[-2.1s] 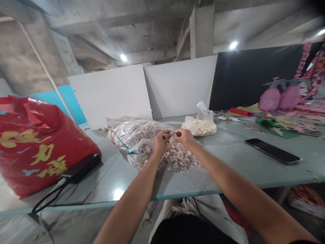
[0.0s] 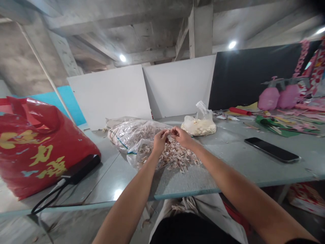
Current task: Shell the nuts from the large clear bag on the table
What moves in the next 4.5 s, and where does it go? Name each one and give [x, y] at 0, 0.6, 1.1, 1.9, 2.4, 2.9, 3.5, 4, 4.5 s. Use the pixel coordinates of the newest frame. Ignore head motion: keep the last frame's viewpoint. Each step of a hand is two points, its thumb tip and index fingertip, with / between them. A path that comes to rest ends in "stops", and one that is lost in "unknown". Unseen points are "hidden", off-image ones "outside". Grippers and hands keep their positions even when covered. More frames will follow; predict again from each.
small pale nut in shell: [170, 131] [170, 132] [169, 133] [176, 131] [176, 134] [176, 131] hidden hidden hidden
left hand: [170, 131]/[171, 132] [170, 131]/[171, 132] [170, 131]/[169, 135] [177, 133]/[175, 138] [178, 135]/[176, 142] [177, 132]/[176, 134] [175, 132]/[177, 136] [173, 130]/[179, 130] [175, 131]/[180, 131]
right hand: [173, 136]/[172, 134] [171, 134]/[170, 132] [169, 137]/[172, 135] [175, 128]/[178, 139] [175, 130]/[177, 138] unknown

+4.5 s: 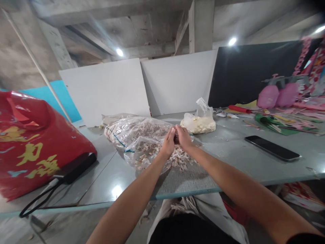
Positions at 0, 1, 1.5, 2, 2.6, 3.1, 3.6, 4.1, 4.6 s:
left hand: [174, 129]/[180, 129] [179, 131]/[184, 130] [180, 133]/[184, 132] [180, 132]/[185, 132] [180, 132]/[177, 133] [179, 132]/[175, 135] [180, 134]/[177, 137] [180, 133]/[176, 136] [181, 134]/[175, 132]

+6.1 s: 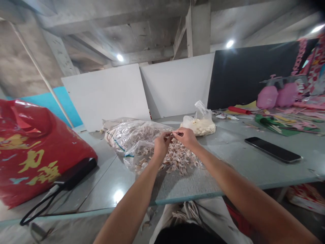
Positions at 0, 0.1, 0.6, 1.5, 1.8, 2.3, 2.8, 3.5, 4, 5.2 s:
right hand: [174, 134]/[171, 134] [174, 134]/[171, 134] [176, 136]/[174, 135] [175, 135]/[173, 137] [177, 135]/[174, 134] [180, 128]/[180, 131] [173, 135]/[173, 136] [175, 133]/[172, 131] [176, 136]/[174, 135] [172, 136]/[175, 135]

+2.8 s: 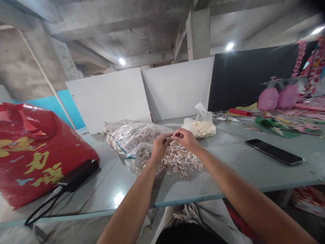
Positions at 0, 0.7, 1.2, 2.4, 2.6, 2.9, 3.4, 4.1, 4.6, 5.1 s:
right hand: [173, 138]/[174, 138] [175, 135]/[173, 133] [177, 138]/[174, 137] [173, 138]/[176, 137] [173, 138]/[176, 137] [173, 137]/[176, 135] [176, 131]/[177, 131] [176, 137]/[173, 136] [175, 137]/[173, 136] [176, 139]/[175, 139]

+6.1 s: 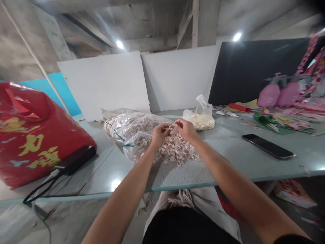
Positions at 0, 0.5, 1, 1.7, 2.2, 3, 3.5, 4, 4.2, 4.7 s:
right hand: [176, 124]/[174, 125] [172, 126]/[170, 126] [173, 127]/[170, 126] [173, 132]/[171, 131] [172, 129]/[169, 130] [176, 124]/[174, 125] [171, 126]/[169, 126] stops

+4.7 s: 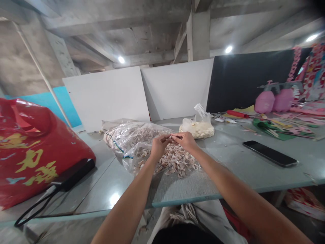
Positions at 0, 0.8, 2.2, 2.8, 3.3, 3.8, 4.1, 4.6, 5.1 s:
right hand: [173, 137]/[170, 135] [174, 138]/[170, 137] [175, 138]/[171, 137] [174, 137]/[172, 138] [175, 140]/[173, 138] [174, 136]/[175, 135] [174, 136]/[176, 137] [175, 139]/[176, 138] [176, 133]/[174, 131]

